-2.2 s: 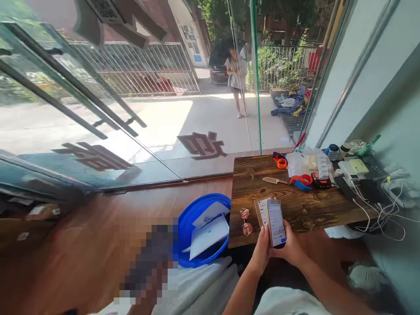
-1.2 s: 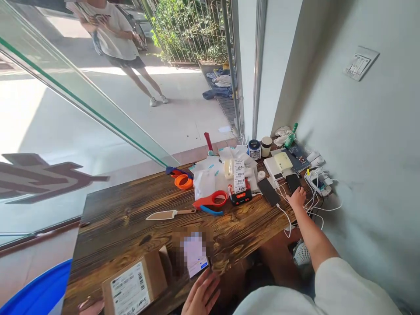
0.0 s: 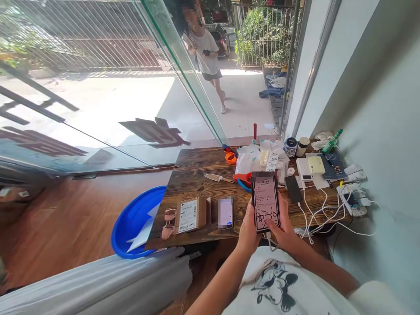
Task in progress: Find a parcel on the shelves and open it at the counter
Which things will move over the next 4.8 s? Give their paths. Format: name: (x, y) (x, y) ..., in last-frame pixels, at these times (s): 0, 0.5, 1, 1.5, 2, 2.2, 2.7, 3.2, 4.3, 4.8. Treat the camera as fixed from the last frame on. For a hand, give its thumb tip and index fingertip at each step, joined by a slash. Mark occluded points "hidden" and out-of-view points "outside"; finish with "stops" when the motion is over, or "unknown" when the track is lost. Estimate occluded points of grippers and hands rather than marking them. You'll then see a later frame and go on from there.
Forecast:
black smartphone with white charging cable: (265, 201) (246, 207) (242, 208) (245, 208) (246, 209) (248, 210) (249, 212) (250, 212) (253, 213) (248, 214)
left hand: (252, 201)/(257, 196) (236, 211)/(246, 203) (235, 219)/(242, 200) (237, 220)/(249, 201) (241, 229)/(246, 201) (250, 243)/(244, 203) (256, 235)/(248, 206) (257, 246)/(247, 204) (247, 244)/(247, 206) (243, 241)/(246, 204)
right hand: (267, 219)/(275, 191) (249, 225)/(257, 193) (252, 223)/(254, 193) (250, 221)/(245, 200) (250, 222)/(246, 203) (250, 229)/(246, 203) (257, 216)/(247, 204) (258, 204)/(249, 199) (262, 201)/(253, 193) (259, 240)/(252, 217)

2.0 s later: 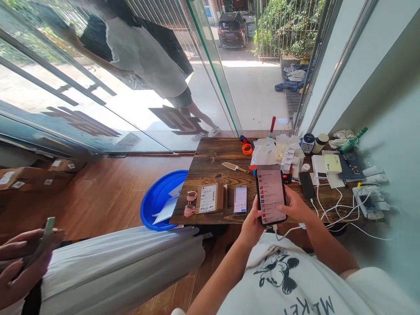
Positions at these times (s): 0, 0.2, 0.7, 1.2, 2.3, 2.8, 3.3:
black smartphone with white charging cable: (271, 195) (272, 196) (275, 198) (276, 198) (278, 200) (274, 202) (273, 205)
left hand: (265, 213)/(268, 189) (272, 226)/(264, 190) (279, 219)/(269, 194) (280, 229)/(268, 191) (269, 227)/(267, 193) (267, 223)/(268, 191) (266, 225)/(268, 194)
right hand: (273, 208)/(269, 190) (273, 214)/(269, 190) (281, 202)/(269, 190) (282, 192)/(272, 187) (286, 190)/(275, 182) (281, 225)/(275, 203) (287, 226)/(282, 203)

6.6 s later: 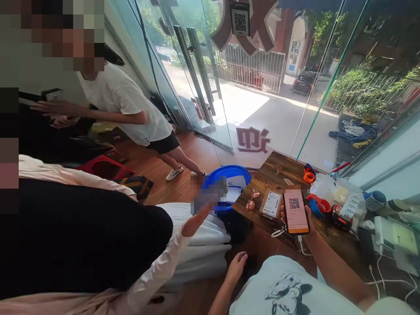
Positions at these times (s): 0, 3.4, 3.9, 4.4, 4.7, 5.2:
smartphone with white and blue app screen: hidden (292, 225) (291, 222) (291, 220) (282, 213) (284, 218)
black smartphone with white charging cable: (295, 211) hidden hidden hidden (361, 254) (361, 254)
right hand: (302, 205)/(284, 205) (286, 240)/(294, 231) unknown

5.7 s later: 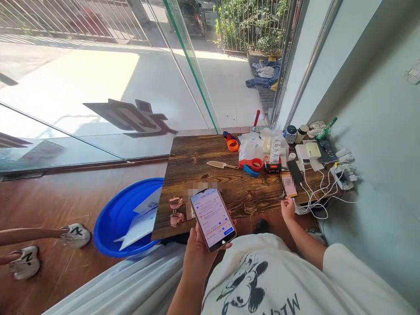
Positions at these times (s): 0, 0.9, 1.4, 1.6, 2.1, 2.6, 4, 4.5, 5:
smartphone with white and blue app screen: (213, 217) (217, 223) (210, 231) (211, 232) (218, 222) (224, 214) (226, 213) (230, 210) (220, 217)
black smartphone with white charging cable: (289, 185) (288, 186) (288, 186) (288, 186) (288, 186) (288, 180) (291, 179) (333, 156) (314, 181)
left hand: (197, 220)/(209, 204) (208, 230)/(218, 211) (195, 246)/(210, 218) (193, 245)/(211, 217) unknown
right hand: (282, 196)/(283, 197) (225, 226)/(219, 219) (211, 222)/(212, 227) (211, 216)/(214, 226) (259, 186)/(259, 185) (280, 182)/(282, 174) (288, 188)/(298, 178) (321, 161)/(337, 158) (286, 168)/(284, 162)

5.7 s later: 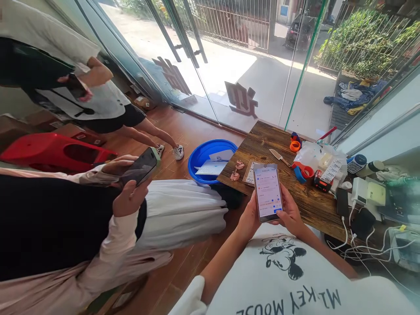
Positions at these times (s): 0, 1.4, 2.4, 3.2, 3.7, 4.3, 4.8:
smartphone with white and blue app screen: (268, 192) (260, 190) (261, 192) (262, 192) (261, 193) (260, 194) (292, 197)
left hand: (260, 191)/(267, 182) (248, 190)/(262, 181) stops
right hand: (276, 211)/(277, 184) (270, 226)/(260, 210) (266, 223)/(258, 207) (265, 216)/(253, 201) (264, 216)/(254, 200) (274, 207)/(261, 201) (345, 200)/(346, 201)

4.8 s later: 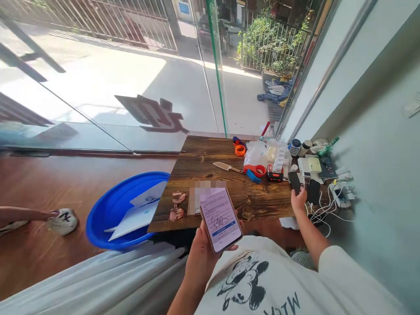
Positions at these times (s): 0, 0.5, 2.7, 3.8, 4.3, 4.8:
smartphone with white and blue app screen: (241, 211) (269, 199) (281, 194) (206, 220) (186, 234) (183, 238)
black smartphone with white charging cable: (314, 192) (313, 186) (317, 184) (310, 199) stops
right hand: (294, 184)/(297, 183) (306, 188)/(316, 190) (310, 186)/(319, 187) unknown

